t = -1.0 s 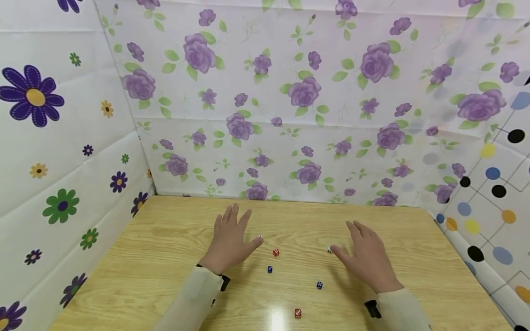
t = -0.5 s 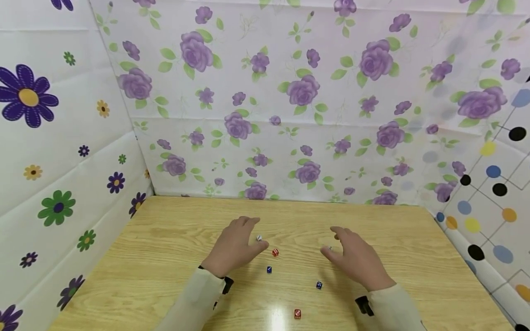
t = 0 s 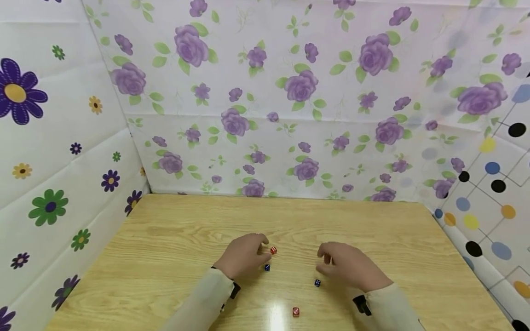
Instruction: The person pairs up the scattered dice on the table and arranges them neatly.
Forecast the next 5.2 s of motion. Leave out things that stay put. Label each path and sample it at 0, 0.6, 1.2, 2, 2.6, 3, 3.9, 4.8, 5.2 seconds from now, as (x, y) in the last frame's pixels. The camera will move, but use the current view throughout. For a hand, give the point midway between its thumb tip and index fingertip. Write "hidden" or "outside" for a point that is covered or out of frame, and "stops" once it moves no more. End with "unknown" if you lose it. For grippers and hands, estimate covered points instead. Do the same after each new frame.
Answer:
red die: (273, 250) (274, 250) (274, 250) (274, 251) (277, 248) (277, 262) (282, 295) (286, 306) (286, 306)
red die: (296, 312) (296, 312) (295, 311) (299, 288) (307, 271) (307, 275) (300, 296) (298, 306) (296, 306)
left hand: (267, 247) (271, 250) (268, 253) (271, 252) (276, 250) (275, 263) (276, 295) (280, 303) (281, 304)
right hand: (312, 259) (295, 301) (292, 308) (296, 288) (303, 270) (303, 275) (296, 295) (295, 303) (292, 304)

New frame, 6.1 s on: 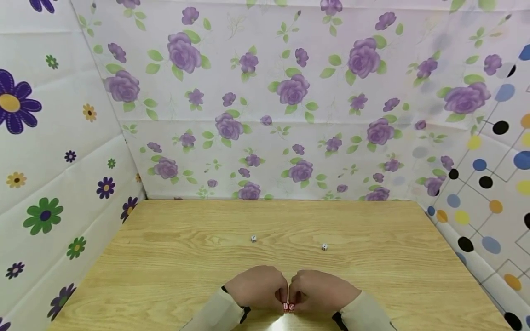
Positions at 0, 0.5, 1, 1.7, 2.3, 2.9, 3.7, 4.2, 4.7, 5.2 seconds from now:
left hand: (281, 304) (273, 279) (261, 268) stops
right hand: (288, 303) (295, 279) (309, 278) stops

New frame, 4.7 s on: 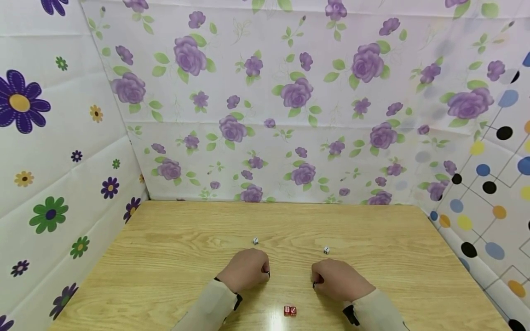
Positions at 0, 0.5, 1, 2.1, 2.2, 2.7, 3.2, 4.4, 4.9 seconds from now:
blue die: (268, 274) (269, 274) (269, 268) (287, 271) stops
blue die: (314, 284) (313, 284) (308, 270) (295, 273) stops
left hand: (262, 274) (263, 274) (261, 268) (283, 269) (284, 269) (283, 270) (284, 269) (279, 265) (254, 240)
right hand: (311, 282) (310, 281) (306, 270) (293, 270) (292, 270) (294, 270) (293, 270) (304, 262) (325, 247)

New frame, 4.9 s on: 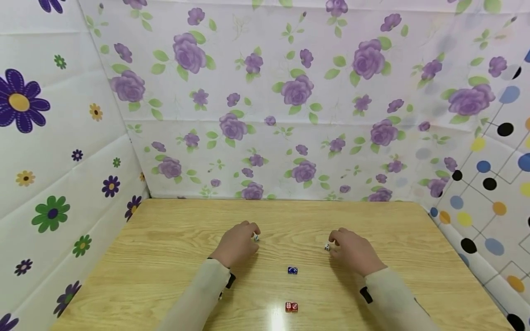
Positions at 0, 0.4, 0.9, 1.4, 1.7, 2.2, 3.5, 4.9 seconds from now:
white die: (257, 238) (258, 237) (259, 240) (261, 247) (261, 248) (261, 249) (262, 249) (271, 243)
left hand: (255, 238) (256, 235) (258, 239) (258, 247) (258, 248) (258, 249) (258, 249) (270, 243)
right hand: (325, 245) (322, 245) (321, 246) (321, 246) (321, 248) (320, 251) (320, 252) (314, 244)

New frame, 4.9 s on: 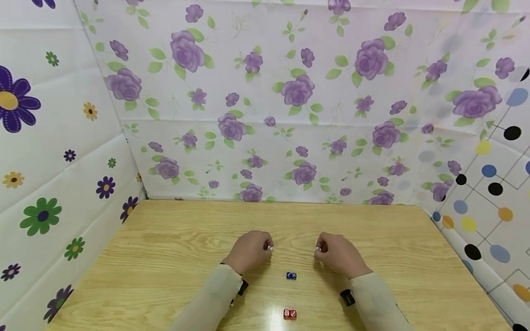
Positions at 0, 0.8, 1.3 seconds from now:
white die: (270, 247) (283, 253) hidden
white die: (317, 248) (305, 252) hidden
left hand: (268, 247) (280, 252) unknown
right hand: (313, 249) (302, 252) unknown

